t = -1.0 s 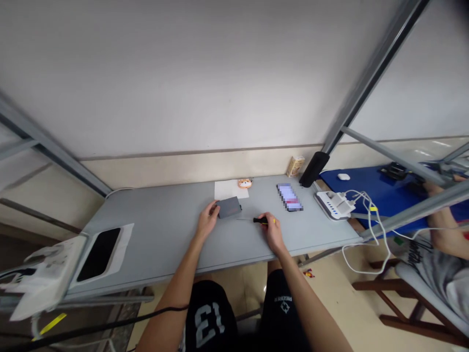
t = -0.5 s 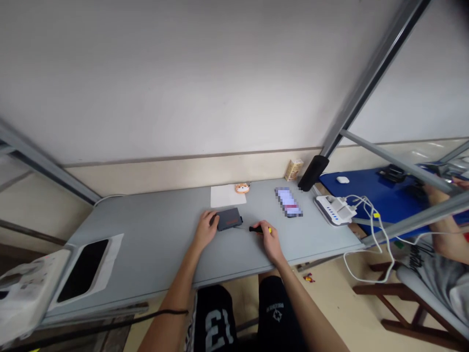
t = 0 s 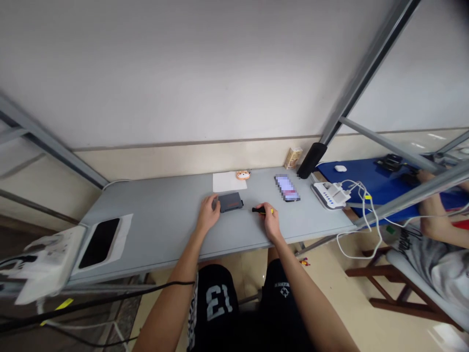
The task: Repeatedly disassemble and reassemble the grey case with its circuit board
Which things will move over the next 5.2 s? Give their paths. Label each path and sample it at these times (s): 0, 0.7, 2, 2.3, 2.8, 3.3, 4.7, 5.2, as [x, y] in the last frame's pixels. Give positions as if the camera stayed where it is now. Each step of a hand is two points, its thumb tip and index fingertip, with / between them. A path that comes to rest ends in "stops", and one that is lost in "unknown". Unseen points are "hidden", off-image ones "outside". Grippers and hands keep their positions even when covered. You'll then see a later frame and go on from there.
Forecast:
black and yellow screwdriver: [259, 210] [256, 211] [245, 213] [247, 213] [262, 211] [262, 211] [259, 209] [258, 208]
left hand: [219, 202]/[220, 196] [221, 210]/[223, 200] [219, 213]/[223, 201] [219, 213]/[224, 201] [220, 214]/[224, 213] [219, 213]/[224, 211] [218, 194]/[219, 196] [221, 185]/[220, 184]
right hand: [266, 204]/[258, 209] [262, 206]/[254, 211] [249, 212]/[243, 214] [251, 210]/[244, 214] [269, 203]/[260, 210] [269, 203]/[260, 210] [268, 202]/[258, 207] [266, 202]/[256, 207]

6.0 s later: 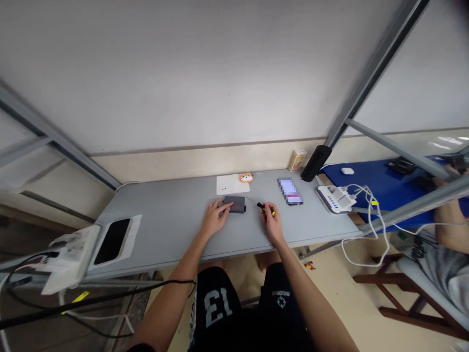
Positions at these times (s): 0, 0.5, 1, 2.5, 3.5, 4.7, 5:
left hand: [228, 209]/[232, 203] [228, 202]/[230, 197] [229, 198]/[236, 199] [238, 217]/[239, 211] [236, 216]/[238, 215] [218, 187]/[221, 187] [222, 207]/[224, 197]
right hand: [266, 205]/[264, 205] [266, 206]/[263, 205] [261, 207]/[258, 209] [269, 210]/[264, 214] stops

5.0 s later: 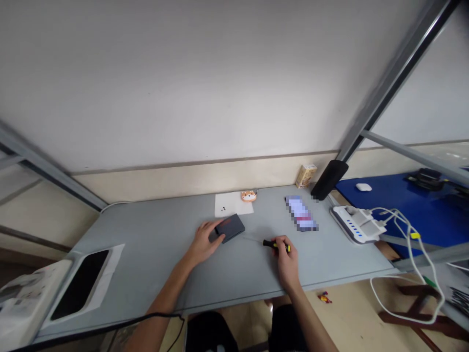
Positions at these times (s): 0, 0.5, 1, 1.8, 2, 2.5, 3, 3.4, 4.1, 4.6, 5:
black and yellow screwdriver: [271, 244] [273, 242] [276, 243] [257, 249] [255, 246] [264, 231] [271, 221] [240, 200] [252, 206] [246, 210] [244, 213]
grey case cover: [230, 229] [236, 237] [245, 238] [242, 234] [242, 234] [249, 230] [256, 226] [250, 223] stops
left hand: [222, 234]/[224, 221] [234, 254]/[235, 247] [236, 242]/[239, 230] [236, 245]/[232, 240] [236, 245]/[231, 239] [234, 243]/[232, 237] [231, 239]/[230, 231] [228, 237]/[228, 231] [236, 230]/[239, 219] [237, 233]/[238, 228] [237, 233]/[239, 228]
right hand: [277, 238]/[272, 244] [279, 238]/[274, 243] [283, 237]/[278, 240] [253, 253]/[249, 243] [254, 251]/[249, 240] [263, 241]/[257, 232] [267, 223]/[269, 213] [244, 189]/[243, 195] [254, 193]/[255, 203] [244, 201]/[248, 209] [241, 203]/[246, 211]

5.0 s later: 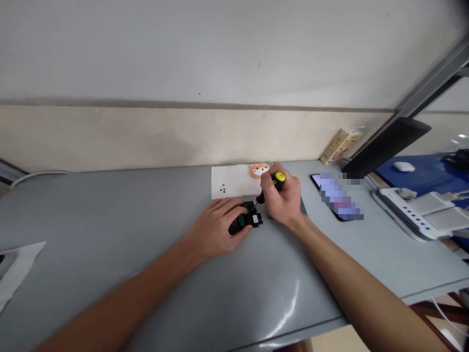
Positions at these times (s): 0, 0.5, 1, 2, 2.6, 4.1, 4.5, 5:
black and yellow screwdriver: [267, 192] [265, 185] [263, 176] [266, 180] [271, 181] [262, 185] [262, 184] [267, 185]
right hand: [263, 174]/[269, 188] [259, 172]/[265, 170] [275, 157]/[259, 152] [278, 154]/[272, 166] [277, 154]/[273, 166] [285, 149]/[271, 169] [284, 147]/[261, 170] [295, 145]/[271, 169]

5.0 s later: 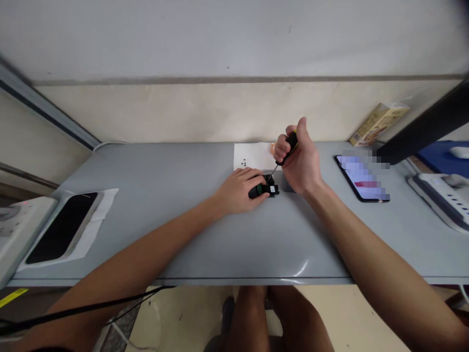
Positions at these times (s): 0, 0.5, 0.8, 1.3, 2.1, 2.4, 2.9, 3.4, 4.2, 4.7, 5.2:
right hand: [316, 109]/[290, 137] [310, 111]/[285, 136] [314, 113]/[291, 138] [303, 117]/[293, 138] [302, 117]/[289, 135] [305, 117]/[291, 134] [309, 116]/[293, 136] [310, 115]/[294, 138] [310, 114]/[292, 140] [307, 117]/[294, 137] [304, 119]/[293, 139]

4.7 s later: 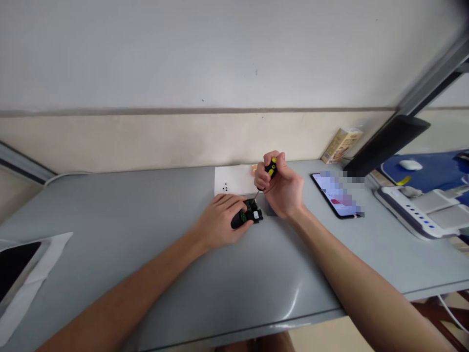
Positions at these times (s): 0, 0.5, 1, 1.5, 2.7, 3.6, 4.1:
left hand: [250, 220]/[247, 215] [249, 220]/[248, 213] [249, 221]/[249, 209] [249, 221]/[249, 211] [250, 221]/[249, 213] [251, 221]/[251, 204] [251, 220]/[251, 206]

